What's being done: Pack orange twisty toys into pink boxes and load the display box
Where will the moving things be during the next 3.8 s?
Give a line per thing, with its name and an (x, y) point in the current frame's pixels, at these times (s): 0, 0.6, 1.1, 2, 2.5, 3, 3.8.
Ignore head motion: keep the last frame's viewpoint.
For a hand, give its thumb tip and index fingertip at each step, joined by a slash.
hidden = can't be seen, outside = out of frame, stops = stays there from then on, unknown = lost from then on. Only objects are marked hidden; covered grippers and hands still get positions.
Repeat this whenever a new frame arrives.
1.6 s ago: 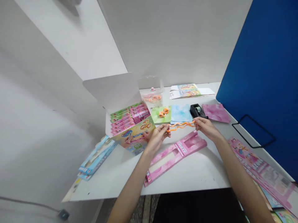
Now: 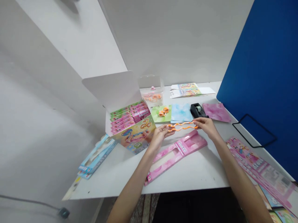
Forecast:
orange twisty toy: (183, 126) (181, 126) (182, 127) (184, 127) (196, 129) (199, 132) (194, 133)
pink window box: (176, 155) (176, 155) (176, 155) (176, 155) (177, 153) (176, 147) (179, 144)
left hand: (171, 126)/(171, 127) (169, 125)/(170, 123) (171, 126)/(172, 124) (173, 127)/(174, 125) (188, 153)/(183, 129) (185, 151)/(188, 130) (187, 149)/(187, 128)
right hand: (193, 122)/(192, 122) (190, 130)/(188, 124) (191, 128)/(190, 125) (194, 122)/(194, 122) (206, 120)/(205, 120) (207, 123)/(206, 124) (194, 126)/(196, 126)

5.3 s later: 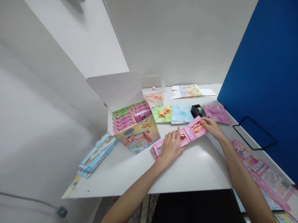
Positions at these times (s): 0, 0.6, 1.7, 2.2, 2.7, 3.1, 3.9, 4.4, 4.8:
orange twisty toy: (195, 129) (194, 133) (198, 135) (197, 139) (195, 141) (195, 137) (201, 147) (209, 176) (202, 179)
pink window box: (182, 138) (184, 149) (188, 157) (187, 158) (184, 162) (184, 157) (183, 161) (179, 171) (175, 170)
left hand: (183, 145)/(181, 126) (187, 141)/(182, 132) (194, 152)/(194, 145) (192, 157)/(193, 146) (191, 150)/(191, 145) (190, 147)/(191, 141) (191, 156)/(189, 146) (190, 189)/(188, 159) (193, 190)/(194, 165)
right hand: (199, 120)/(198, 123) (199, 121)/(201, 121) (202, 121)/(202, 120) (196, 132)/(196, 125) (194, 133)/(193, 127) (199, 121)/(197, 123) (204, 139)/(204, 138) (216, 173)/(215, 173) (211, 185)/(204, 175)

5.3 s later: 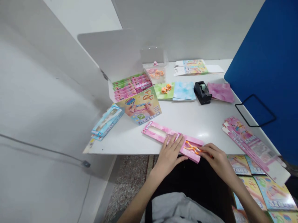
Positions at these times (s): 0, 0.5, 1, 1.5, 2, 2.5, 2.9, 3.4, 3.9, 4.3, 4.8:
orange twisty toy: (192, 148) (192, 149) (195, 152) (194, 152) (194, 150) (190, 151) (186, 154) (179, 167) (177, 168) (176, 165) (173, 157)
pink window box: (172, 141) (172, 141) (174, 143) (175, 142) (174, 142) (176, 144) (176, 149) (172, 159) (169, 157) (166, 155) (167, 152)
left hand: (187, 157)/(185, 137) (187, 158)/(185, 138) (188, 160)/(186, 140) (189, 160)/(188, 141) (189, 159)/(192, 148) (192, 169)/(197, 151) (178, 166)/(174, 156) (171, 157)/(167, 153) (166, 149)/(160, 145) (162, 148)/(163, 140) (159, 155)/(167, 135)
right hand: (200, 151)/(197, 149) (200, 148)/(201, 151) (203, 150)/(203, 155) (201, 150)/(207, 152) (202, 150)/(206, 152) (201, 153)/(206, 152) (200, 161)/(203, 160) (194, 177)/(191, 170) (192, 180)/(189, 172) (190, 176)/(186, 170) (190, 175)/(186, 169)

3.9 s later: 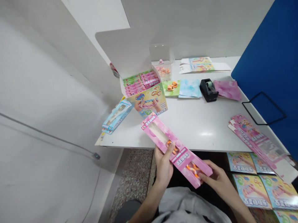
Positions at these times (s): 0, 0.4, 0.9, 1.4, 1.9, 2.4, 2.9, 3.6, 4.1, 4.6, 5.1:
orange twisty toy: (183, 160) (183, 158) (180, 150) (178, 147) (175, 146) (177, 148) (178, 149) (186, 147) (189, 153) (194, 158) hidden
pink window box: (176, 151) (172, 148) (174, 146) (179, 150) (176, 148) (177, 149) (178, 150) (191, 152) (193, 153) (201, 163) (203, 159)
left hand: (174, 143)/(167, 139) (170, 141)/(170, 135) (168, 146)/(174, 129) (179, 162)/(184, 136) (167, 146)/(175, 131) (172, 150)/(178, 134) (172, 150)/(177, 133) (175, 141)/(182, 130) (171, 137)/(167, 130) (174, 140)/(174, 134) (194, 165)/(197, 154)
right hand: (198, 173)/(195, 166) (196, 170)/(191, 164) (196, 168)/(192, 163) (191, 168)/(187, 161) (189, 165)/(184, 154) (191, 164)/(187, 158) (190, 163)/(186, 158) (220, 170)/(210, 146) (213, 168)/(206, 154) (220, 173)/(213, 158) (227, 149)/(213, 142)

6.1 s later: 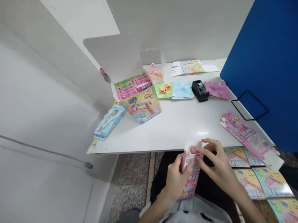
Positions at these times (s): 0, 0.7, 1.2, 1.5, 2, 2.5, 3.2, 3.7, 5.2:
pink window box: (190, 173) (194, 173) (195, 182) (196, 183) (195, 184) (195, 185) (194, 185) (197, 161) (179, 105)
left hand: (191, 162)/(190, 158) (192, 162)/(187, 150) (195, 169)/(194, 162) (196, 169)/(194, 161) (200, 177)/(198, 159) (201, 193)/(206, 166) (196, 169)/(190, 157) (192, 169)/(182, 150) (178, 100)/(169, 92)
right hand: (199, 156)/(192, 149) (205, 145)/(199, 140) (202, 158)/(196, 153) (205, 160)/(197, 160) (199, 163)/(197, 163) (199, 168)/(202, 168) (200, 165)/(198, 165) (207, 165)/(199, 149) (201, 86)/(199, 87)

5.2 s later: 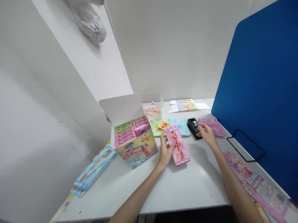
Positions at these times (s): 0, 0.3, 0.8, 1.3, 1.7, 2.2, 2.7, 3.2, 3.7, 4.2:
pink window box: (177, 146) (181, 154) (185, 156) (188, 158) (188, 158) (189, 159) (186, 163) (177, 151) (175, 147) (176, 146)
left hand: (176, 141)/(167, 131) (180, 145)/(176, 138) (180, 147)/(180, 141) (183, 150)/(183, 143) (183, 150)/(183, 143) (184, 153)/(186, 148) (200, 192)/(202, 164) (186, 164)/(188, 150) (176, 150)/(175, 147) (177, 151)/(174, 145)
right hand: (197, 126)/(195, 126) (199, 128)/(202, 132) (199, 127)/(201, 129) (199, 127)/(201, 129) (200, 129)/(202, 130) (200, 130)/(202, 133) (196, 133)/(200, 134) (193, 134)/(193, 135) (182, 147)/(180, 139) (179, 146)/(181, 139)

